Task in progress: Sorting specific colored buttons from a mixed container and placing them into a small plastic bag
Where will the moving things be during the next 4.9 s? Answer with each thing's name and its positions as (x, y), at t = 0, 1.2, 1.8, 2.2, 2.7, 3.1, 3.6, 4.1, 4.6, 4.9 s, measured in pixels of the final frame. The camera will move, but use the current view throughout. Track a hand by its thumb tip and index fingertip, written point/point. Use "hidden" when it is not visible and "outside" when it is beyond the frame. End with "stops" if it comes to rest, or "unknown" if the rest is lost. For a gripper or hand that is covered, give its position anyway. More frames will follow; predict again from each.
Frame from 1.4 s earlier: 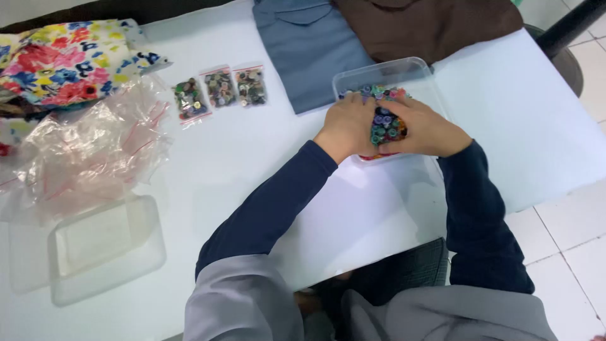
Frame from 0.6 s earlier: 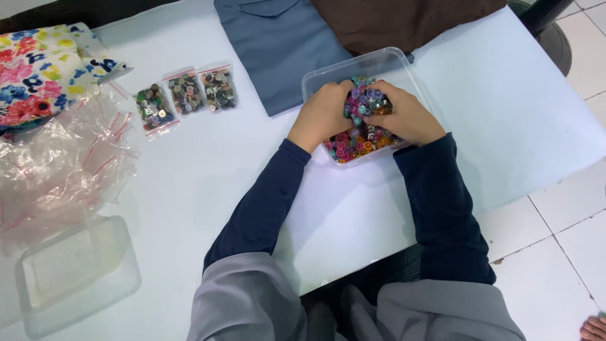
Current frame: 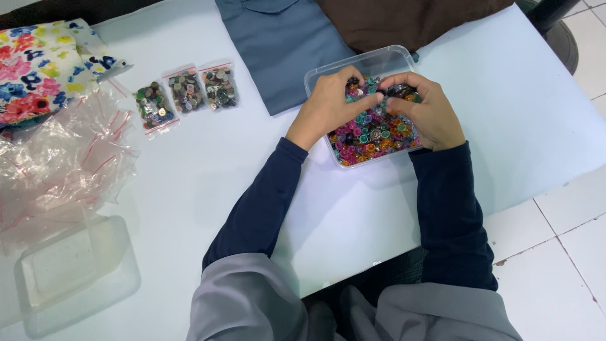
teal translucent button: hidden hidden hidden hidden hidden hidden hidden (273, 114) (243, 154) (244, 154)
teal translucent button: hidden hidden hidden hidden hidden (380, 91) (341, 110) (305, 127) (272, 142) (276, 141)
left hand: (380, 95)/(363, 84) (366, 87)/(372, 78) (360, 122)/(362, 103) (360, 93)/(364, 89) (371, 82)/(368, 101) (368, 81)/(374, 85) (362, 92)/(370, 78) (269, 117)/(274, 106) (241, 157)/(241, 152) (249, 158)/(247, 154)
right hand: (385, 102)/(383, 82) (386, 101)/(371, 88) (374, 116)/(372, 95) (398, 98)/(382, 86) (372, 112)/(367, 103) (386, 98)/(382, 85) (372, 106)/(376, 88) (343, 124)/(339, 117) (266, 151)/(262, 143) (270, 150)/(265, 140)

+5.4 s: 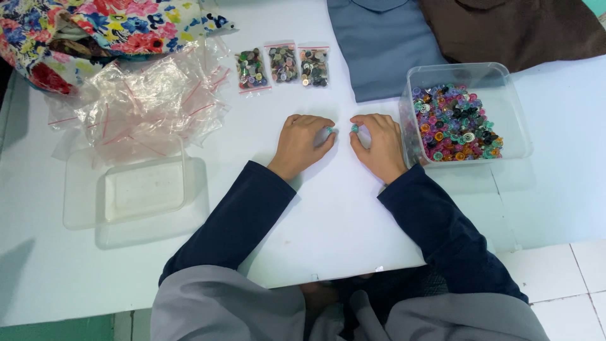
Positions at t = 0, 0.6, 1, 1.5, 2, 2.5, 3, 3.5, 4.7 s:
left hand: (331, 135)/(333, 126) (328, 136)/(334, 122) (334, 114)/(342, 100) (444, 154)/(453, 106) (426, 132)/(438, 103) (441, 112)/(453, 94) (446, 122)/(450, 102) (439, 105)/(445, 94) (358, 101)/(368, 92)
right hand: (354, 134)/(351, 122) (354, 134)/(352, 122) (367, 134)/(365, 123) (451, 143)/(460, 98) (448, 131)/(450, 103) (463, 115)/(462, 92) (470, 118)/(470, 90) (467, 110)/(462, 93) (390, 144)/(393, 135)

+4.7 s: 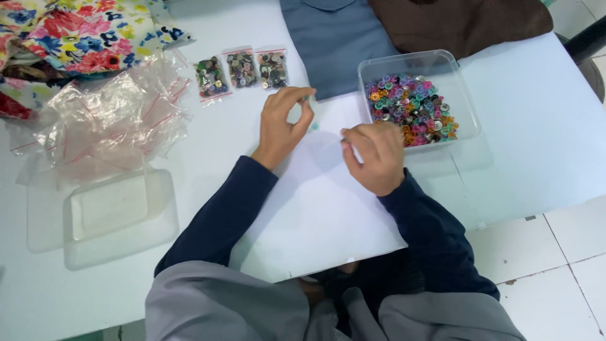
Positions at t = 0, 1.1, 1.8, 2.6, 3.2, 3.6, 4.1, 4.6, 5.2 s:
teal translucent button: (312, 98) (242, 139) (245, 139) (266, 133) (246, 136) stops
teal translucent button: (343, 138) (269, 133) (269, 133) (292, 127) (267, 132) stops
left hand: (308, 102)/(316, 92) (244, 145)/(244, 136) (246, 145)/(247, 136) (270, 136)/(267, 130) (324, 123)/(319, 105) (391, 142)/(391, 97) (386, 115)/(393, 87) (394, 109)/(399, 88) (398, 91)/(409, 81)
right hand: (342, 141)/(344, 132) (270, 138)/(267, 127) (315, 127)/(306, 120) (292, 132)/(292, 125) (308, 122)/(305, 103) (399, 134)/(400, 92) (398, 118)/(404, 92) (409, 108)/(410, 83) (418, 90)/(406, 82)

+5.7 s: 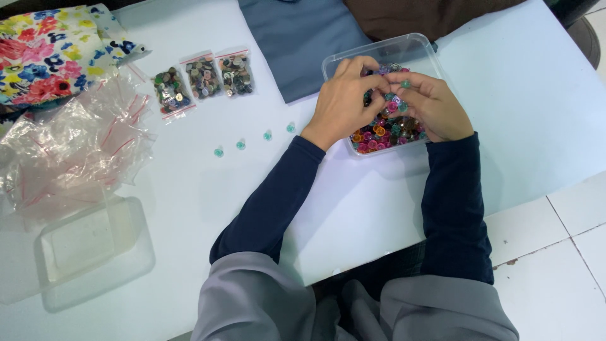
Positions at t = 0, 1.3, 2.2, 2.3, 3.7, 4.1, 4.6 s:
teal translucent button: (405, 84) hidden (289, 148) (290, 145) hidden (296, 135) (295, 132)
left hand: (377, 94)/(384, 94) (345, 115)/(349, 108) (273, 152)/(268, 143) (272, 151)/(267, 136) (270, 152)/(270, 133) (270, 147)/(271, 131) (279, 142)/(279, 125)
right hand: (395, 88)/(383, 76) (406, 84)/(388, 96) (287, 148)/(288, 142) (288, 147)/(286, 136) (296, 141)/(282, 131) (296, 138)/(283, 127) (287, 153)/(275, 145)

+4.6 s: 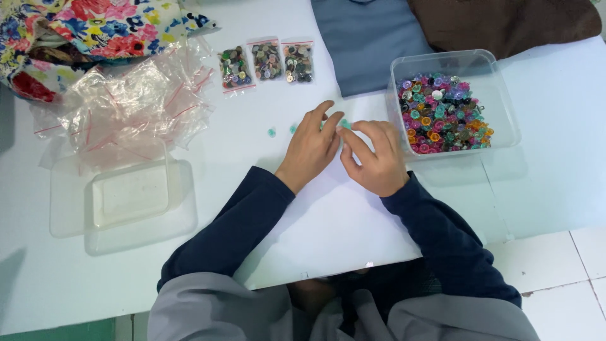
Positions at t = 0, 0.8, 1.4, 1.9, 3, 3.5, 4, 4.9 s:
teal translucent button: hidden hidden hidden hidden hidden (378, 101) (269, 138) (268, 136)
teal translucent button: hidden hidden hidden hidden hidden hidden (311, 148) (290, 131)
left hand: (336, 130)/(341, 113) (414, 109)/(417, 106) (432, 94)/(443, 74) (440, 100)/(442, 84) (427, 122)/(436, 104) (381, 106)/(385, 98) (271, 140)/(267, 134) (268, 142)/(270, 124)
right hand: (349, 140)/(341, 129) (434, 112)/(432, 95) (460, 98)/(453, 79) (443, 97)/(445, 93) (440, 107)/(439, 103) (427, 100)/(432, 96) (306, 149)/(309, 142) (290, 134)/(287, 127)

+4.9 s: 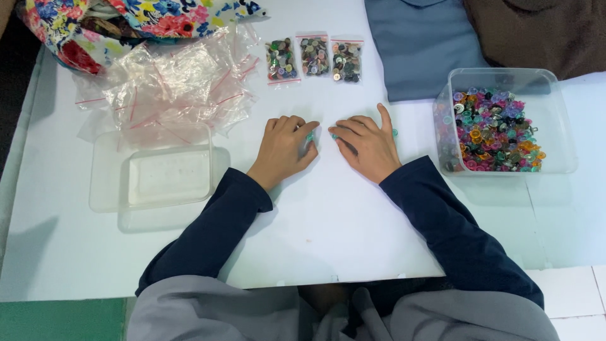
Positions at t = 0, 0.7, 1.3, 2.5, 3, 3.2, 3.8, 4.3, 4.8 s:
left hand: (312, 144)/(316, 126) (316, 142)/(319, 123) (315, 142)/(318, 126) (484, 159)/(485, 134) (455, 161)/(466, 116) (461, 153)/(471, 121) (479, 133)/(482, 114) (483, 133)/(489, 121) (486, 138)/(485, 129)
right hand: (336, 138)/(333, 131) (343, 139)/(340, 127) (341, 137)/(338, 129) (508, 139)/(517, 116) (474, 159)/(480, 111) (479, 155)/(484, 117) (505, 137)/(509, 112) stops

